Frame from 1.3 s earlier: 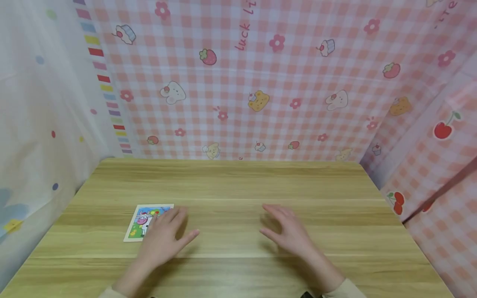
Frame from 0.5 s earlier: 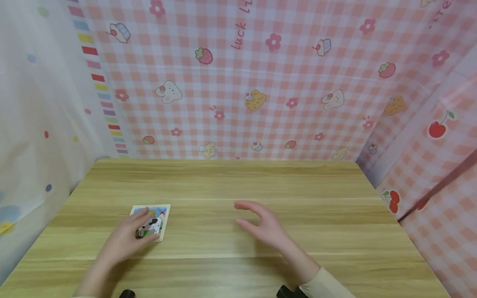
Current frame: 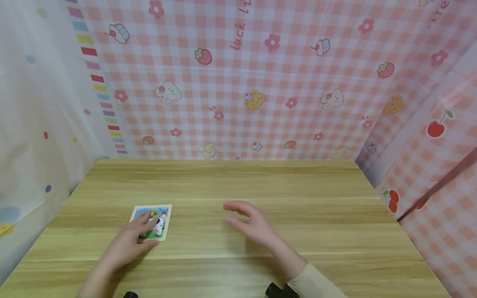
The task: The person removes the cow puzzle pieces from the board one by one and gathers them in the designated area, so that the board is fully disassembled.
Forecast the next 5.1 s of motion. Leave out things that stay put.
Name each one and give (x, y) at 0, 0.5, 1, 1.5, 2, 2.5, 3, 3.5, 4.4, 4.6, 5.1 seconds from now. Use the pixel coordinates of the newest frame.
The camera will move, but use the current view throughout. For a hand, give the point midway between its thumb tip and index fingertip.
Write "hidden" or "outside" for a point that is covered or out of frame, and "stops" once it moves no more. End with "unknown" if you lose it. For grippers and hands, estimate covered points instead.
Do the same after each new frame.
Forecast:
wooden cow puzzle board: (148, 223) (173, 225) (197, 225) (223, 222) (236, 221) stops
left hand: (162, 227) (184, 228) (207, 228) (232, 226) (245, 225) (235, 222) (231, 226) stops
right hand: (225, 209) (221, 203) (223, 201) (230, 199) (236, 198) (235, 198) (230, 200) (228, 204) (225, 207) stops

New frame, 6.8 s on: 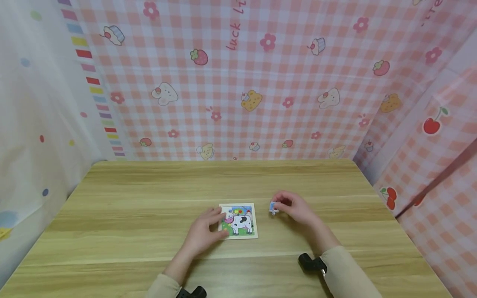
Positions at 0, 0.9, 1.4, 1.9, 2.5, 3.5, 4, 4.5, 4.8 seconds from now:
blue and pink puzzle piece: (274, 208) (299, 212) (299, 209) (299, 209) hidden (299, 210) stops
right hand: (270, 202) (292, 205) (293, 202) (293, 202) (277, 197) (238, 207) (232, 210) stops

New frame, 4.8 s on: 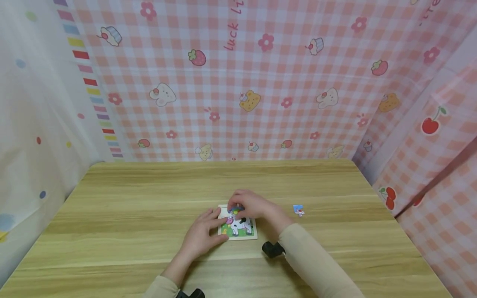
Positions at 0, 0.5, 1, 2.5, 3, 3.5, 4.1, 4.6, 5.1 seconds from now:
blue puzzle piece with yellow and green balloons: (235, 211) (235, 210) (235, 210) (269, 206) (288, 205) (308, 204) (314, 209) stops
right hand: (231, 211) (230, 210) (232, 208) (264, 203) (282, 202) (300, 199) (306, 203) stops

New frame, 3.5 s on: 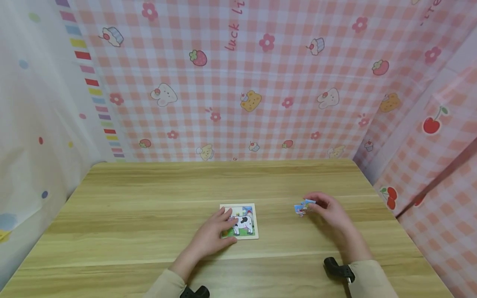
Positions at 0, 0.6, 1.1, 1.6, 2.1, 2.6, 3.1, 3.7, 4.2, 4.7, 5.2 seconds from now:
right hand: (301, 199) (307, 203) (306, 203) (307, 204) (308, 199) (289, 197) (265, 202) (247, 207) (243, 211) stops

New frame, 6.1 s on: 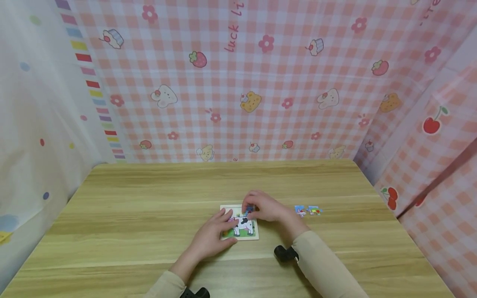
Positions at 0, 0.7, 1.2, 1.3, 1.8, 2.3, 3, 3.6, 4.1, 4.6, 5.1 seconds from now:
blue puzzle piece with windmill: (249, 210) (249, 210) (249, 209) (251, 209) (270, 210) (293, 210) (324, 209) (328, 210) stops
right hand: (244, 211) (244, 207) (245, 206) (246, 204) (265, 204) (288, 203) (317, 201) (320, 202) stops

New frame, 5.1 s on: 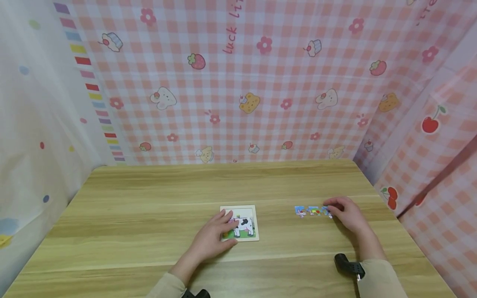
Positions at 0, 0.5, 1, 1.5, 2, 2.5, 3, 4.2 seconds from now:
left hand: (237, 227) (237, 227) (237, 225) (229, 216) stops
right hand: (321, 203) (302, 198) (274, 204) (248, 213) (234, 216) (229, 218) stops

